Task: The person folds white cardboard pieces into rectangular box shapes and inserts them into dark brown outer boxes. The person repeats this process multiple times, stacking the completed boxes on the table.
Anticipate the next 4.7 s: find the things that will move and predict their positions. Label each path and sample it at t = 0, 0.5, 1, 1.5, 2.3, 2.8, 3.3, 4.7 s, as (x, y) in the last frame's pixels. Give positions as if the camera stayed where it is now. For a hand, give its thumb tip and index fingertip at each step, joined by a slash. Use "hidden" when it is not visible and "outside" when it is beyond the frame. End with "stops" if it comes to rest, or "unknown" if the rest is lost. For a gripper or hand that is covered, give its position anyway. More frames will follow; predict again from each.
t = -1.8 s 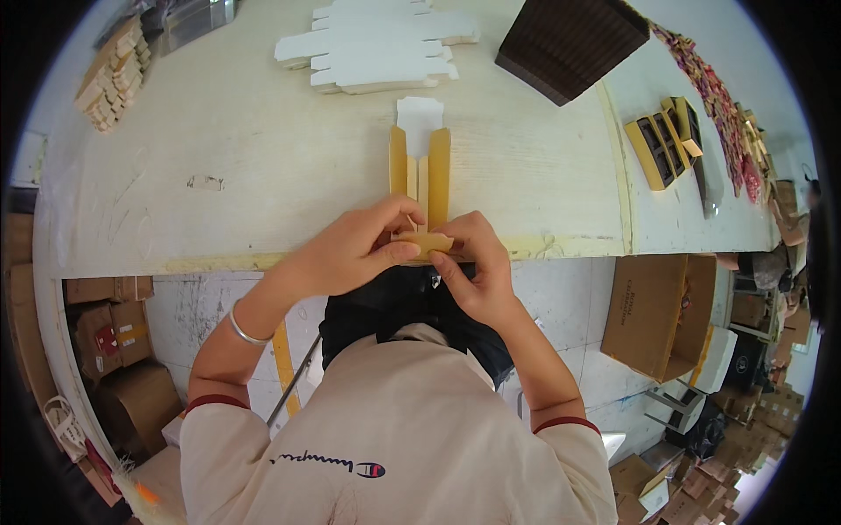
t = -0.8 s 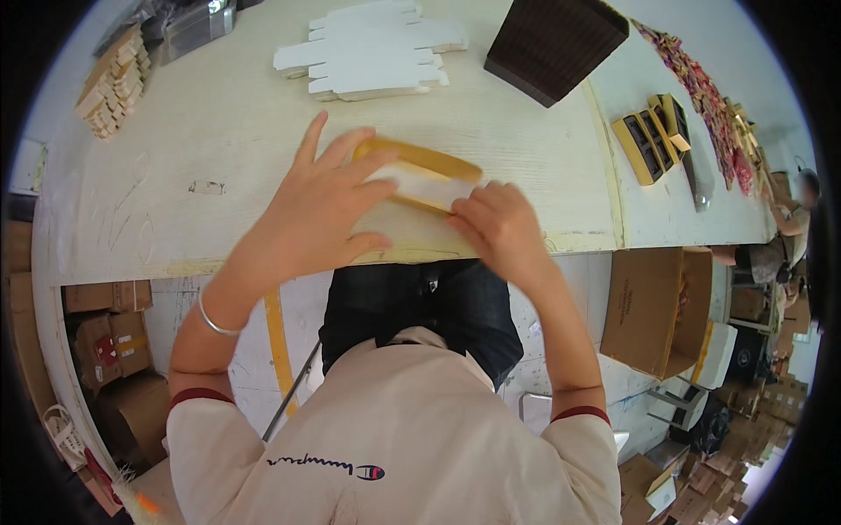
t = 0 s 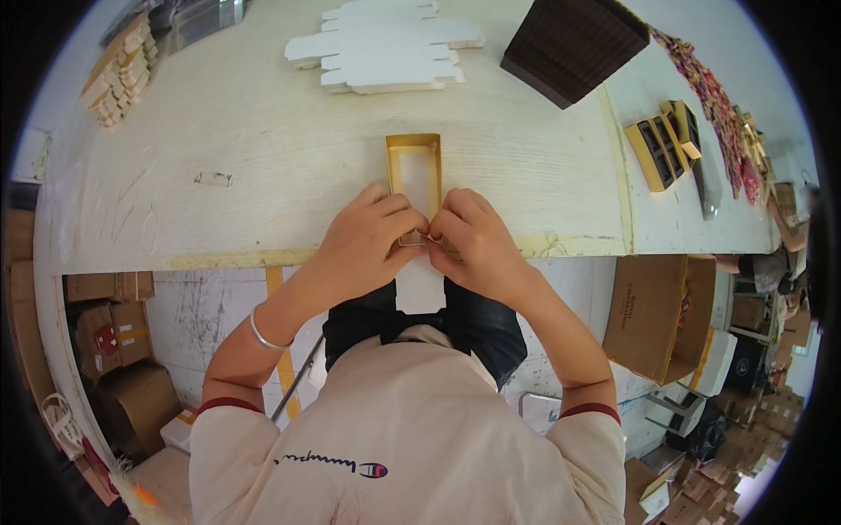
gold and white cardboard box: (414, 192) (417, 193) (418, 187) (418, 204) (431, 191) (437, 209) stops
dark brown plastic tray: hidden hidden hidden hidden outside (453, 214) (465, 218) (435, 205)
left hand: (418, 246)/(412, 237) (420, 247)/(413, 237) (420, 241)/(411, 226) (400, 234)/(425, 175) (395, 226)/(399, 158) (413, 245)/(426, 168) (410, 241)/(424, 167) (426, 241)/(440, 165)
right hand: (437, 246)/(437, 234) (446, 262)/(438, 236) (432, 249)/(430, 234) (472, 243)/(446, 237) (658, 20)/(661, 22) (489, 176)/(482, 189) (501, 260)/(489, 213) (463, 249)/(454, 208)

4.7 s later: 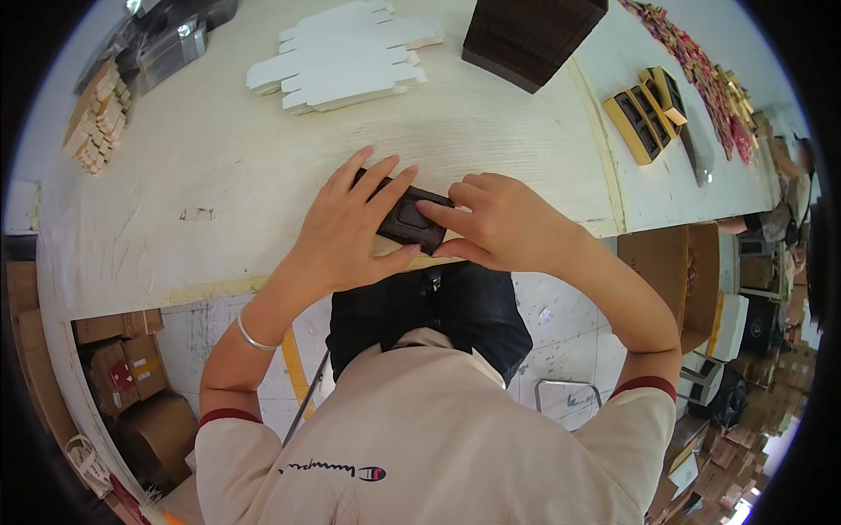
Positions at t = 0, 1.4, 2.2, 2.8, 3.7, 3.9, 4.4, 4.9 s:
gold and white cardboard box: (405, 220) (664, 123) stops
dark brown plastic tray: (406, 214) (669, 118) stops
gold and white cardboard box: (344, 54) (346, 51) (327, 89) (405, 205) (408, 205) (405, 214) (388, 199) (390, 210)
left hand: (408, 249)/(411, 170) (353, 117)/(349, 81) (353, 160)/(343, 138) (354, 246)/(374, 215) (391, 282)/(409, 258) (389, 294)/(403, 278) (399, 262)/(396, 243) (393, 243)/(386, 233)
right hand: (444, 253)/(430, 212) (664, 147)/(677, 124) (574, 211)/(587, 174) (490, 265)/(501, 238) (459, 278)/(445, 262) (453, 293)/(437, 289) (438, 263)/(429, 232) (430, 238)/(433, 233)

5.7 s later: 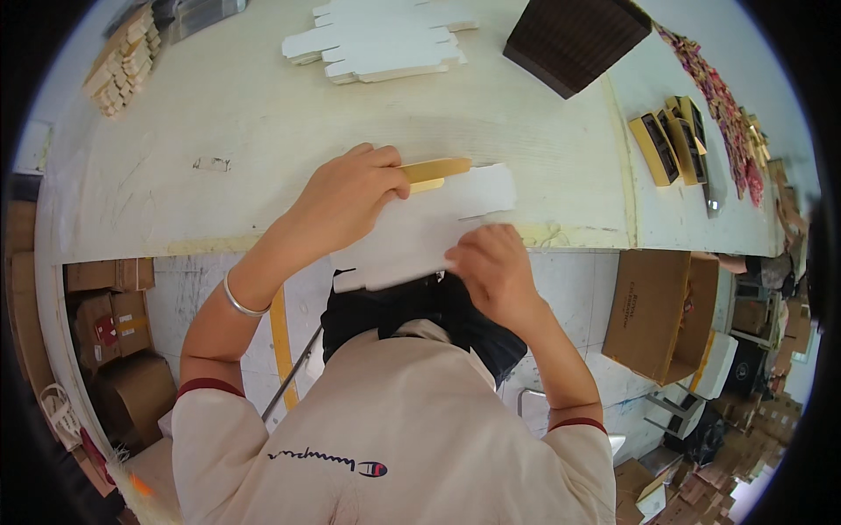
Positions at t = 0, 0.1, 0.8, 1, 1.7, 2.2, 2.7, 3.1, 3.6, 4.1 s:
gold and white cardboard box: (410, 213) (406, 211) (403, 207) (402, 195) (432, 185) (424, 174) (429, 163) (429, 163) (444, 156) (421, 184)
left hand: (391, 207)/(393, 196) (389, 224)/(391, 200) (392, 240)/(385, 217) (392, 235)/(379, 211) (400, 261)/(415, 227) (423, 232)/(412, 220) (423, 211)/(418, 190) (421, 228)/(419, 216) (408, 207)/(416, 179) (393, 243)/(395, 221)
right hand: (453, 265)/(453, 252) (442, 242)/(447, 232) (429, 239)/(418, 224) (422, 223)/(411, 213) (436, 246)/(443, 234) (444, 264)/(433, 232) (437, 226)/(442, 208) (434, 234)/(439, 225) (455, 216)/(458, 203) (462, 232)/(446, 212)

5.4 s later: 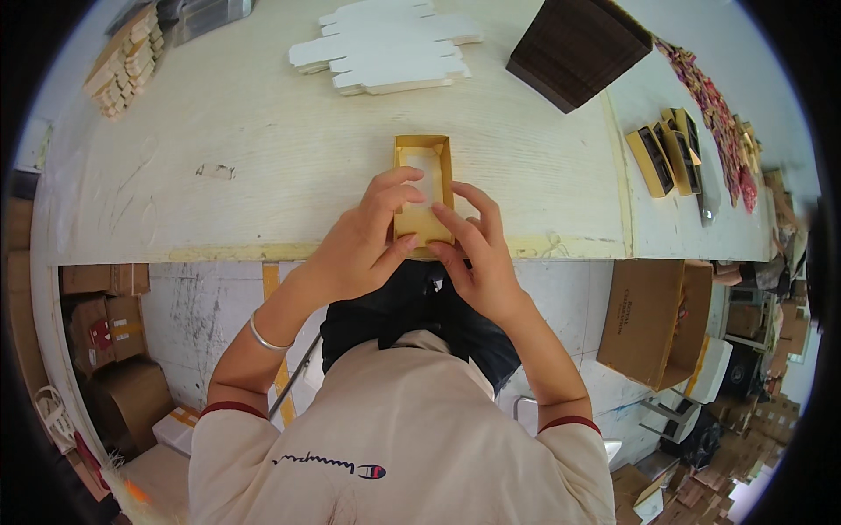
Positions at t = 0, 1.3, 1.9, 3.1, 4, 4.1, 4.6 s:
gold and white cardboard box: (423, 193) (399, 184) (381, 168) (458, 210) (436, 214) (429, 215) (429, 212)
dark brown plastic tray: hidden (616, 7) outside (469, 202) (445, 202) stops
left hand: (415, 236)/(419, 200) (411, 244)/(387, 226) (373, 204)/(351, 150) (424, 230)/(435, 170) (419, 238)/(442, 169) (413, 235)/(442, 170) (417, 230)/(450, 179)
right hand: (435, 245)/(434, 207) (503, 228)/(490, 182) (593, 29)/(597, 32) (524, 224)/(518, 178) (459, 265)/(461, 208) (446, 273)/(455, 207) (465, 250)/(475, 190)

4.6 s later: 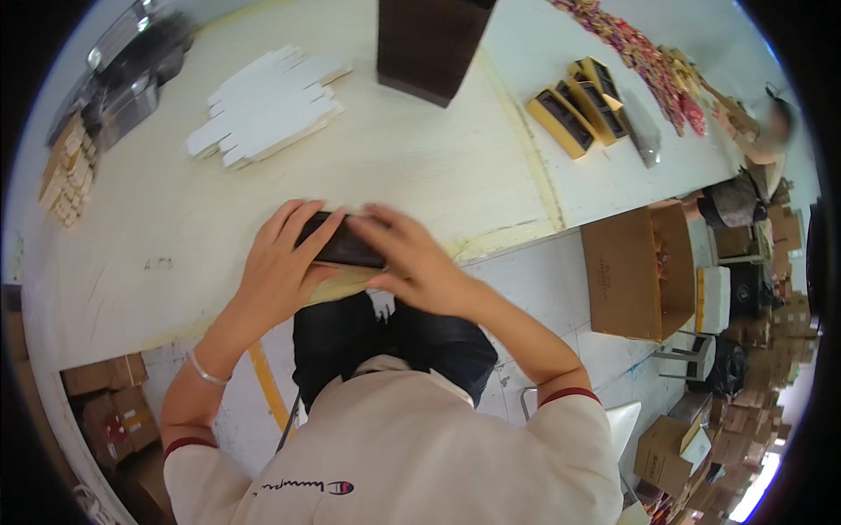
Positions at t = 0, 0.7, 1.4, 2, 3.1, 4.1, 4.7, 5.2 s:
gold and white cardboard box: (343, 251) (375, 242) (550, 152) stops
dark brown plastic tray: (344, 240) (373, 230) (554, 146) stops
gold and white cardboard box: (269, 105) (269, 105) (269, 105) (265, 97) (320, 238) (319, 284) (323, 267) (324, 253)
left hand: (330, 272)/(341, 218) (359, 274)/(363, 214) unknown
right hand: (373, 279)/(362, 222) (389, 280)/(386, 227) (410, 154)/(396, 113) (325, 126)/(323, 118) (374, 282)/(362, 263) (394, 319)/(365, 290) (360, 300)/(347, 288) (389, 246)/(384, 222)

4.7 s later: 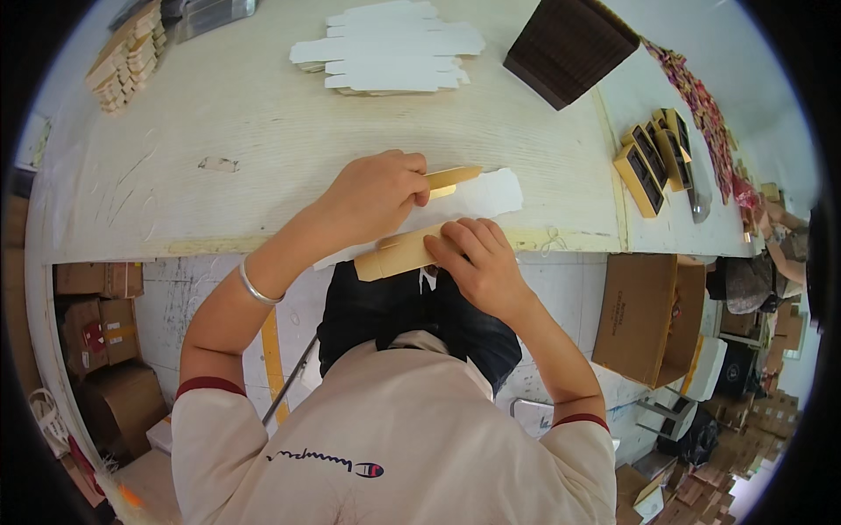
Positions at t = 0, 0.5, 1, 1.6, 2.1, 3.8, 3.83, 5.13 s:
gold and white cardboard box: (420, 217) (426, 203) (442, 202) (442, 196) (443, 186) (444, 181) (445, 182) (422, 190)
left hand: (413, 205)/(411, 204) (413, 237)/(399, 221) (394, 258)/(426, 217) (423, 254)/(425, 227) (434, 240)/(430, 227) (431, 247)/(423, 234) (429, 247)/(423, 235) (426, 246)/(429, 227)
right hand: (441, 260)/(436, 245) (486, 216)/(490, 192) (440, 258)/(450, 228) (439, 247)/(449, 239) (451, 258)/(440, 237) (439, 253)/(439, 234) (438, 255)/(437, 236) (446, 243)/(443, 227)

